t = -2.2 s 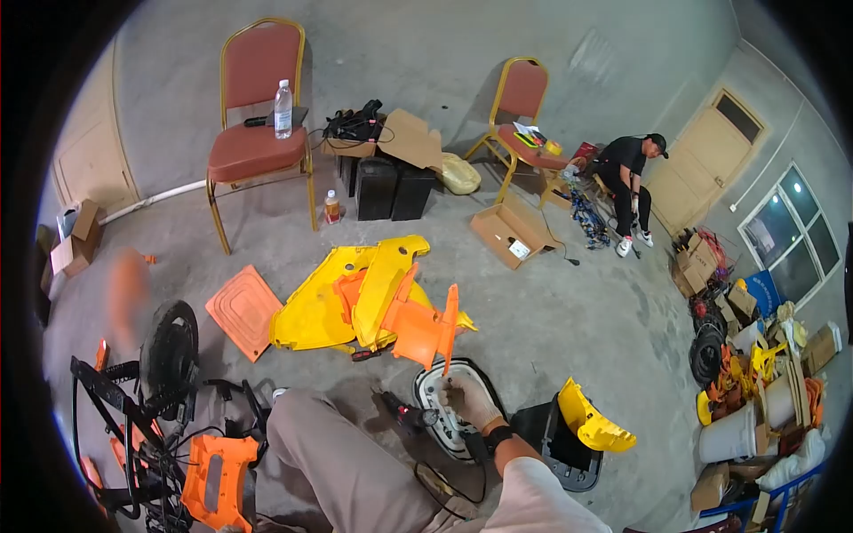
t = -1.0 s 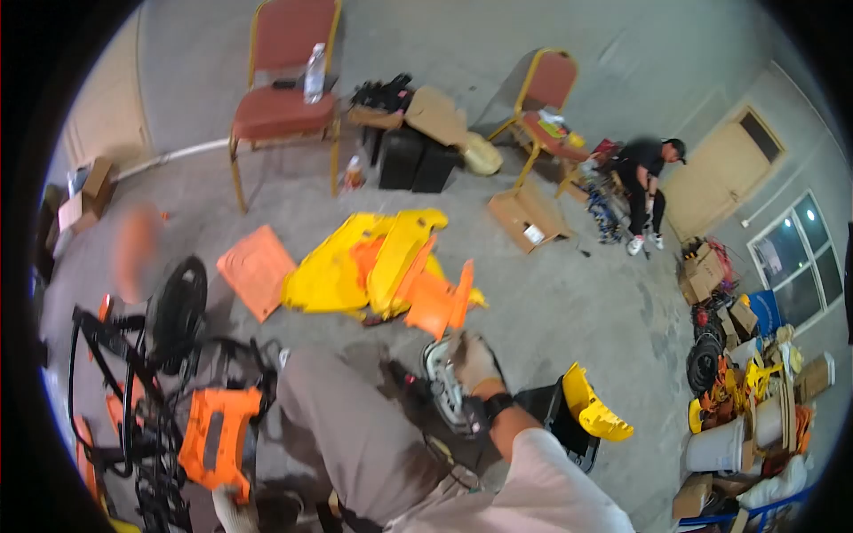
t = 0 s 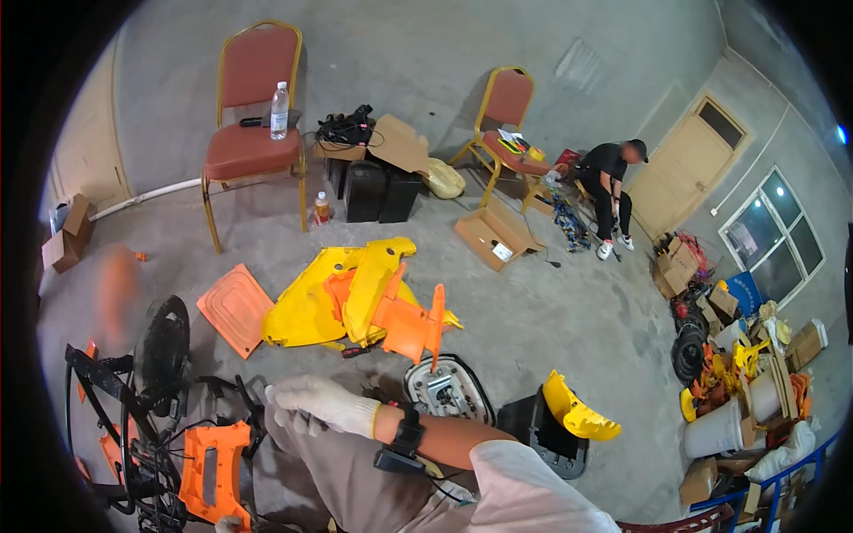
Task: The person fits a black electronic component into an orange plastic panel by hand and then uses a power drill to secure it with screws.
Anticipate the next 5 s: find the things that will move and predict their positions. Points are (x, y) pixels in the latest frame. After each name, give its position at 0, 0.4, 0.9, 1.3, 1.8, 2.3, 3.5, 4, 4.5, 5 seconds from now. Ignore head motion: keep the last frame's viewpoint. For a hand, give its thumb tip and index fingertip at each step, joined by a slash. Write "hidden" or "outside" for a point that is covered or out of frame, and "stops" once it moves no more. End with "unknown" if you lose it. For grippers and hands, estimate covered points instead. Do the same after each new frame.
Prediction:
left hand: (236, 518)/(239, 517) (232, 516)/(233, 513) (237, 517)/(236, 517) (246, 522)/(237, 516) (239, 517)/(235, 513) (240, 512)/(228, 504) (234, 513)/(231, 511) (223, 505)/(231, 508) (220, 506)/(225, 509) (227, 510)/(232, 511)
right hand: (278, 400)/(274, 406) (275, 403)/(276, 414) (277, 411)/(278, 418) (276, 415)/(271, 417) (276, 419)/(271, 423) (228, 453)/(226, 458) (172, 388)/(173, 395) (175, 401)/(182, 415) (183, 407)/(182, 414) (186, 421)/(185, 425)

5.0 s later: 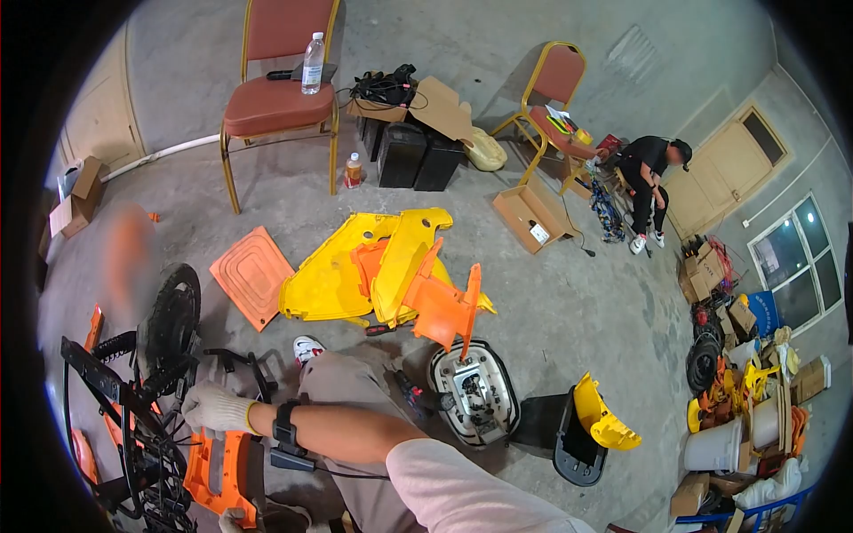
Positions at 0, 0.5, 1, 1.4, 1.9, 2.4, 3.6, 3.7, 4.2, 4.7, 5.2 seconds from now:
left hand: (237, 507)/(244, 509) (233, 506)/(237, 508) (232, 507)/(236, 508) (235, 514)/(233, 510) (238, 511)/(228, 497) (238, 510)/(231, 500) (242, 515)/(231, 504) (243, 511)/(226, 496) stops
right hand: (194, 420)/(192, 424) (193, 422)/(196, 428) (193, 425)/(198, 431) (194, 425)/(202, 432) (196, 416)/(192, 424) (184, 422)/(203, 431) (192, 429)/(200, 432) (195, 429)/(204, 432) (205, 428)/(211, 424) (222, 429)/(230, 433) (231, 435)/(239, 434)

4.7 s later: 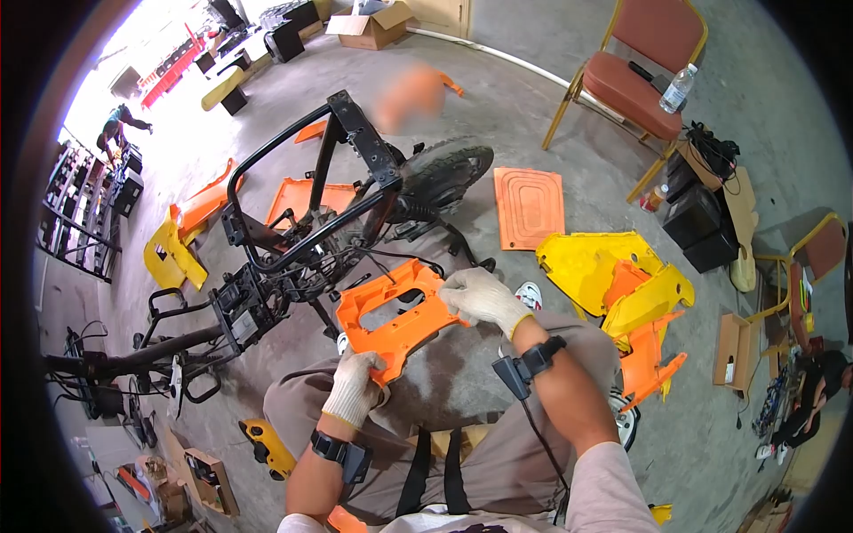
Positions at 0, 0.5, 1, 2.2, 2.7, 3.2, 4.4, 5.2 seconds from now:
left hand: (381, 365)/(372, 336) (379, 365)/(372, 334) (386, 362)/(381, 336) (378, 361)/(371, 330) (384, 361)/(376, 331) (383, 360)/(373, 329) (356, 344)/(361, 312) (368, 333)/(367, 314)
right hand: (448, 295)/(449, 304) (445, 305)/(448, 309) (443, 315)/(450, 322) (450, 317)/(449, 307) (457, 302)/(451, 294) (466, 271)/(457, 265) (469, 292)/(463, 289) (495, 274)/(483, 257)

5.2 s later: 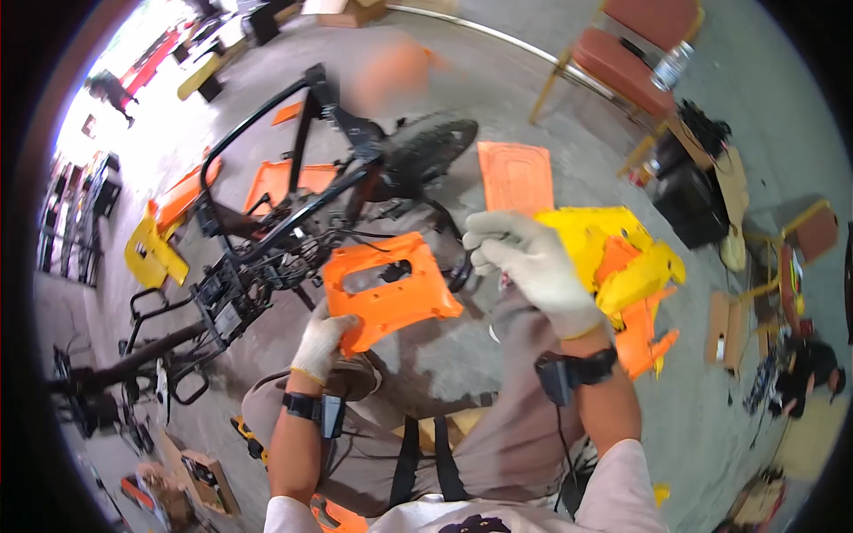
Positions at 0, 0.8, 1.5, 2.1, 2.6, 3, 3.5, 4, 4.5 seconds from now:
orange plastic panel with slot: (388, 289) (392, 295) (355, 314) (350, 319) (352, 314) (349, 315) stops
black electronic component with cable: (395, 272) (395, 272) (395, 272) (395, 272) (395, 272) (395, 272) (404, 230) (456, 222) (515, 214)
left hand: (355, 319)/(353, 298) (350, 314)/(355, 304) (316, 325)/(315, 320) (313, 332)/(311, 325) (315, 333)/(310, 328) (314, 334)/(311, 327) (316, 331)/(311, 328) (317, 331)/(316, 328) (317, 333)/(320, 324)
right hand: (490, 252)/(476, 234) (591, 421)/(589, 424) (648, 318)/(639, 313) (432, 233)/(431, 237) (386, 257)/(383, 248) (390, 244)/(396, 241) (422, 217)/(429, 220) (459, 210)/(465, 206) (529, 208)/(542, 202)

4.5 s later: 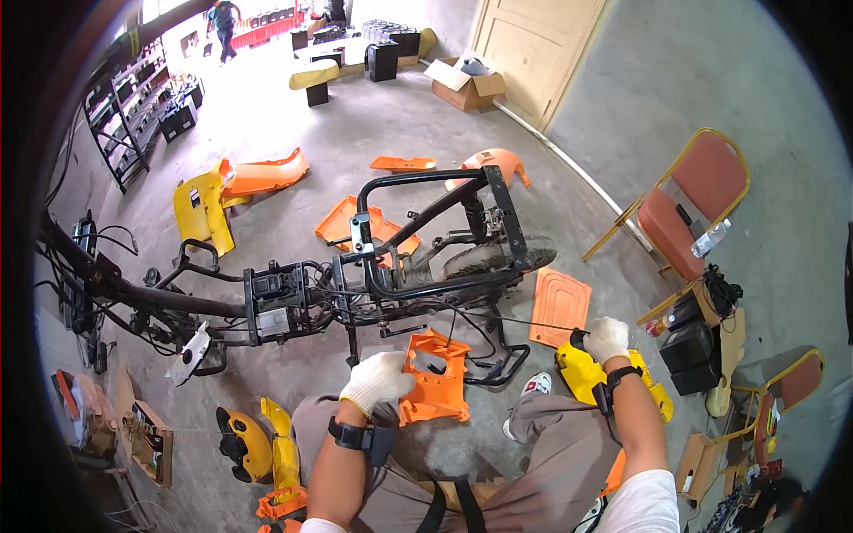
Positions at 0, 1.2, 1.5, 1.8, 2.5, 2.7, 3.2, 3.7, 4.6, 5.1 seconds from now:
orange plastic panel with slot: (435, 377) (435, 376) (427, 373) (420, 365) (422, 361) (422, 362) (421, 361) (427, 364) (426, 374) (433, 373)
black electronic component with cable: (580, 338) (489, 323) (467, 341) (470, 343) (449, 372) (443, 380) (432, 384) (451, 385) (430, 360) (447, 371)
left hand: (408, 380)/(404, 372) (408, 380)/(400, 374) (401, 375)/(395, 370) (393, 369)/(388, 360) (393, 362)/(388, 353) (394, 361)/(391, 352) (398, 360)/(394, 354) (398, 360)/(397, 350) (405, 367)/(403, 363) (405, 365)/(403, 363)
right hand: (585, 336)/(594, 334) (508, 317)/(496, 329) (490, 321)/(487, 338) (502, 346)/(501, 331) (468, 337)/(456, 353) (462, 339)/(448, 354) (469, 356)/(453, 357) (471, 355)/(462, 358) (468, 352)/(456, 347) (461, 360)/(470, 354)

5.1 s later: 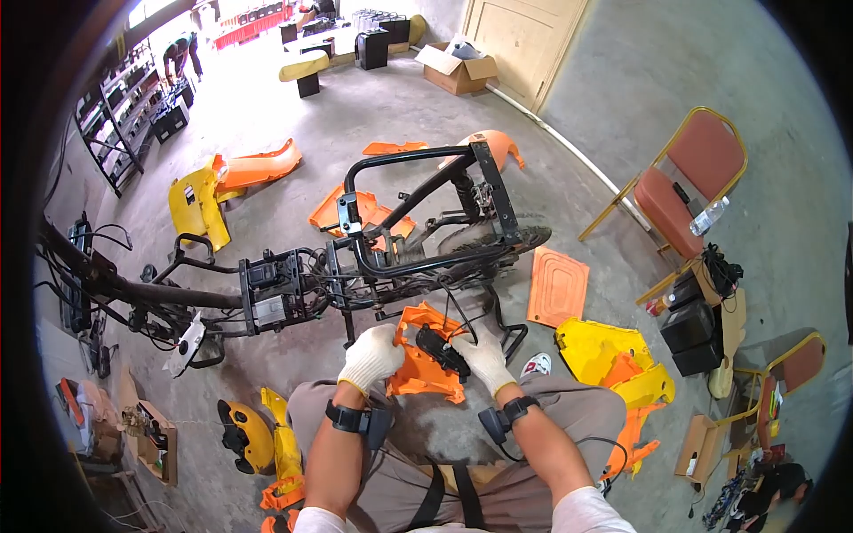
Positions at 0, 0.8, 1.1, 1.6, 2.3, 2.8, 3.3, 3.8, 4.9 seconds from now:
orange plastic panel with slot: (426, 353) (421, 354) (425, 354) (426, 351) (423, 352) (420, 353) (423, 354) (432, 352) (454, 355)
black electronic component with cable: (441, 350) (432, 345) (444, 343) (473, 454) (475, 401) (525, 352) (544, 343) (474, 425) (396, 423)
left hand: (397, 346)/(395, 343) (399, 347)/(396, 342) (396, 346)/(392, 343) (393, 346)/(391, 340) (393, 344)/(387, 339) (388, 341)/(383, 336) (390, 343)/(384, 336) (393, 335)/(383, 348) (415, 352)/(410, 358)
right hand: (456, 340)/(465, 334) (429, 363)/(446, 342) (441, 363)/(452, 346) (446, 454)/(432, 436) (483, 426)/(472, 395) (526, 371)/(536, 352) (542, 362)/(556, 343) (489, 429)/(490, 413) (407, 436)/(398, 405)

